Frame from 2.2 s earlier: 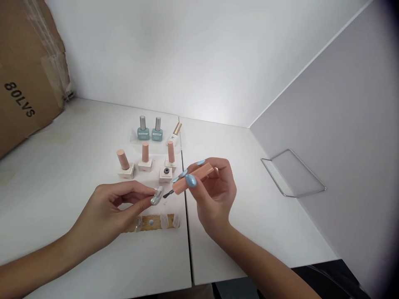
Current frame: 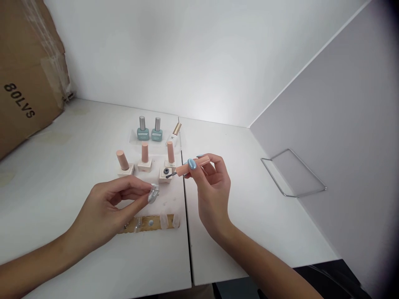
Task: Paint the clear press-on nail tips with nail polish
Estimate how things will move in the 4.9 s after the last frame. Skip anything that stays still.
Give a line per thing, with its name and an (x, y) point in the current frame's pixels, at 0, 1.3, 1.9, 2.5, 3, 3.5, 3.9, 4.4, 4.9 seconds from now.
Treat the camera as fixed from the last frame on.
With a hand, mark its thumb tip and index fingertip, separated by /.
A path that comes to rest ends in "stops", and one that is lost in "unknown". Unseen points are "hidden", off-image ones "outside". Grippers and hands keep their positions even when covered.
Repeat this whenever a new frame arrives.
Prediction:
peach nail polish brush cap: (191, 166) (191, 166) (192, 166) (192, 167) (176, 181) (177, 177) (184, 168) (178, 179) (186, 170)
clear press-on nail tip on a small metal stand: (153, 192) (150, 185) (150, 185) (146, 185) (149, 188) (151, 190) (149, 192) (151, 192) (150, 195)
left hand: (152, 193)/(151, 194) (148, 191)/(149, 192) (147, 193)/(150, 194) (150, 189)/(144, 192) (152, 189)/(144, 196) (153, 192)/(143, 200) (154, 196)/(140, 204) (154, 199)/(139, 205) (153, 198)/(139, 207)
right hand: (189, 158)/(199, 167) (189, 158)/(198, 167) (189, 158)/(198, 167) (189, 159)/(200, 168) (167, 177)/(187, 174) (165, 175)/(187, 171) (180, 160)/(193, 167) (171, 173)/(188, 172) (182, 161)/(194, 169)

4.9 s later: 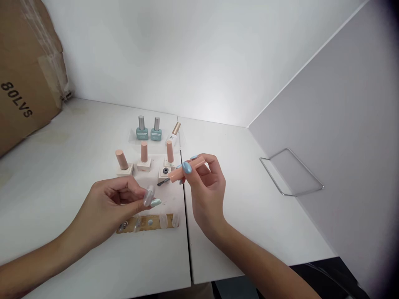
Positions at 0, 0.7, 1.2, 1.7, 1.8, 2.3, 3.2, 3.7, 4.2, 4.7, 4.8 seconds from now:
peach nail polish brush cap: (185, 169) (181, 171) (174, 187) (181, 173) (184, 171) (171, 186) (189, 166) stops
clear press-on nail tip on a small metal stand: (149, 195) (154, 201) (153, 198) (156, 200) (155, 201) (154, 201) (143, 189) stops
left hand: (152, 197)/(139, 207) (152, 201)/(144, 210) (151, 197)/(149, 205) (148, 199)/(148, 207) (148, 198)/(148, 206) (150, 198)/(149, 207) (152, 199)/(140, 198) (150, 197)/(134, 198) (150, 198)/(134, 199) (150, 202)/(129, 200) (150, 201)/(129, 199)
right hand: (181, 161)/(193, 169) (173, 165)/(190, 168) (161, 188)/(182, 183) (174, 167)/(190, 168) (176, 165)/(192, 167) (154, 188)/(180, 180) (186, 158)/(198, 165) stops

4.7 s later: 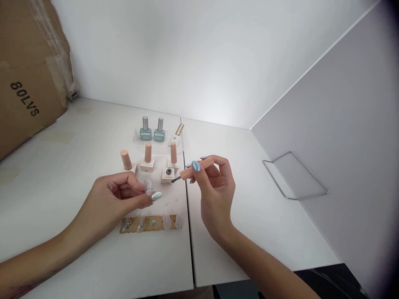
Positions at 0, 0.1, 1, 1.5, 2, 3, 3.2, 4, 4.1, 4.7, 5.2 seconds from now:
peach nail polish brush cap: (195, 169) (195, 169) (192, 174) (173, 191) (184, 171) (189, 173) (180, 188) (184, 188) (183, 183) (186, 187) (189, 172)
clear press-on nail tip on a small metal stand: (148, 187) (149, 187) (151, 194) (151, 196) (154, 197) (153, 194) (153, 194) (155, 195) (156, 195) (155, 196) (157, 201)
left hand: (156, 203)/(134, 200) (155, 202)/(134, 199) (145, 192)/(144, 197) (148, 195)/(147, 201) (147, 197)/(148, 202) (155, 198)/(147, 204) (156, 198)/(146, 206) (158, 203)/(145, 205) (159, 204)/(144, 206) (157, 200)/(146, 205) (153, 199)/(149, 207)
right hand: (192, 161)/(203, 167) (192, 161)/(203, 168) (187, 167)/(200, 170) (161, 189)/(183, 184) (178, 161)/(191, 169) (185, 164)/(196, 173) (173, 182)/(189, 178) (179, 181)/(194, 177) (179, 176)/(192, 176) (179, 183)/(196, 178) (185, 163)/(198, 169)

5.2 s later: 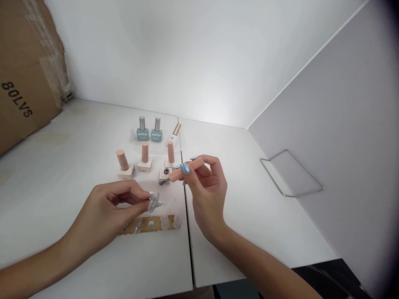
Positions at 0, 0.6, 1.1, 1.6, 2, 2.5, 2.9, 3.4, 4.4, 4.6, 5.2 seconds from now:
peach nail polish brush cap: (185, 170) (179, 175) (174, 182) (181, 181) (178, 175) (172, 188) (187, 170) (178, 180) (190, 167) stops
clear press-on nail tip on a small metal stand: (153, 201) (152, 201) (151, 197) (153, 198) (155, 202) (154, 201) (152, 198) (151, 196) (139, 193) (136, 194) (130, 181)
left hand: (149, 199)/(145, 207) (149, 200)/(145, 206) (155, 204)/(140, 209) (152, 202)/(145, 207) (149, 200)/(146, 210) (151, 198)/(150, 209) (150, 199)/(142, 208) (154, 204)/(140, 207) (139, 191)/(132, 194) (138, 192)/(131, 194) (135, 189)/(125, 196)
right hand: (181, 161)/(194, 168) (173, 167)/(189, 170) (169, 176)/(184, 173) (174, 173)/(190, 172) (171, 168)/(187, 169) (159, 187)/(183, 183) (183, 160)/(196, 169) (174, 172)/(186, 171) (190, 156)/(197, 168) (189, 155)/(196, 167) (187, 153)/(194, 167)

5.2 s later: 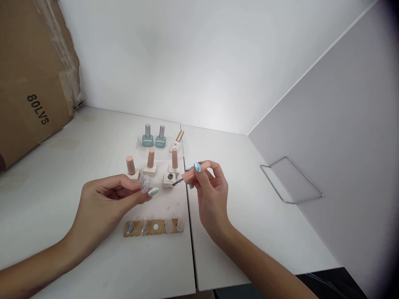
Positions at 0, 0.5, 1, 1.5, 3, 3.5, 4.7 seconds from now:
peach nail polish brush cap: (195, 172) (194, 172) (194, 171) (194, 171) (195, 172) (195, 172) (203, 178)
clear press-on nail tip on a small metal stand: (145, 184) (145, 181) (145, 185) (144, 188) (146, 181) (150, 185) (136, 217)
left hand: (150, 191)/(142, 197) (151, 190)/(138, 199) (148, 188)/(135, 195) (149, 187)/(140, 191) (150, 188)/(154, 186) (145, 190)/(151, 191) (139, 216)/(129, 215)
right hand: (194, 161)/(200, 173) (194, 161)/(200, 173) (194, 162)/(200, 173) (195, 161)/(201, 172) (195, 161)/(200, 174) (195, 161)/(202, 173) (204, 168)/(211, 172)

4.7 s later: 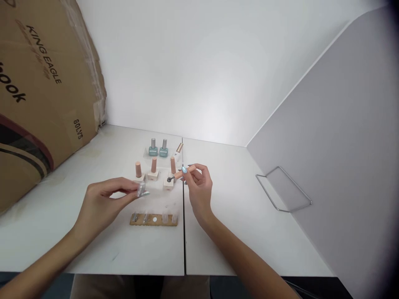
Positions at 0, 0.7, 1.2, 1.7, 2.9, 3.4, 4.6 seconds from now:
peach nail polish brush cap: (183, 172) (180, 174) (172, 174) (172, 175) stops
clear press-on nail tip on a small metal stand: (142, 189) (134, 266) (148, 249) (156, 238) (156, 228) (157, 224) (156, 218)
left hand: (143, 190)/(137, 191) (122, 270)/(127, 263) (140, 251)/(142, 253) (150, 241)/(149, 243) (149, 235)/(152, 234) (143, 229)/(121, 216) (153, 220)/(139, 179)
right hand: (183, 166)/(190, 170) (179, 169)/(186, 172) (169, 178)/(173, 177) (170, 180)/(172, 173) (188, 194)/(188, 190) (172, 234)/(170, 207) (165, 226)/(159, 201)

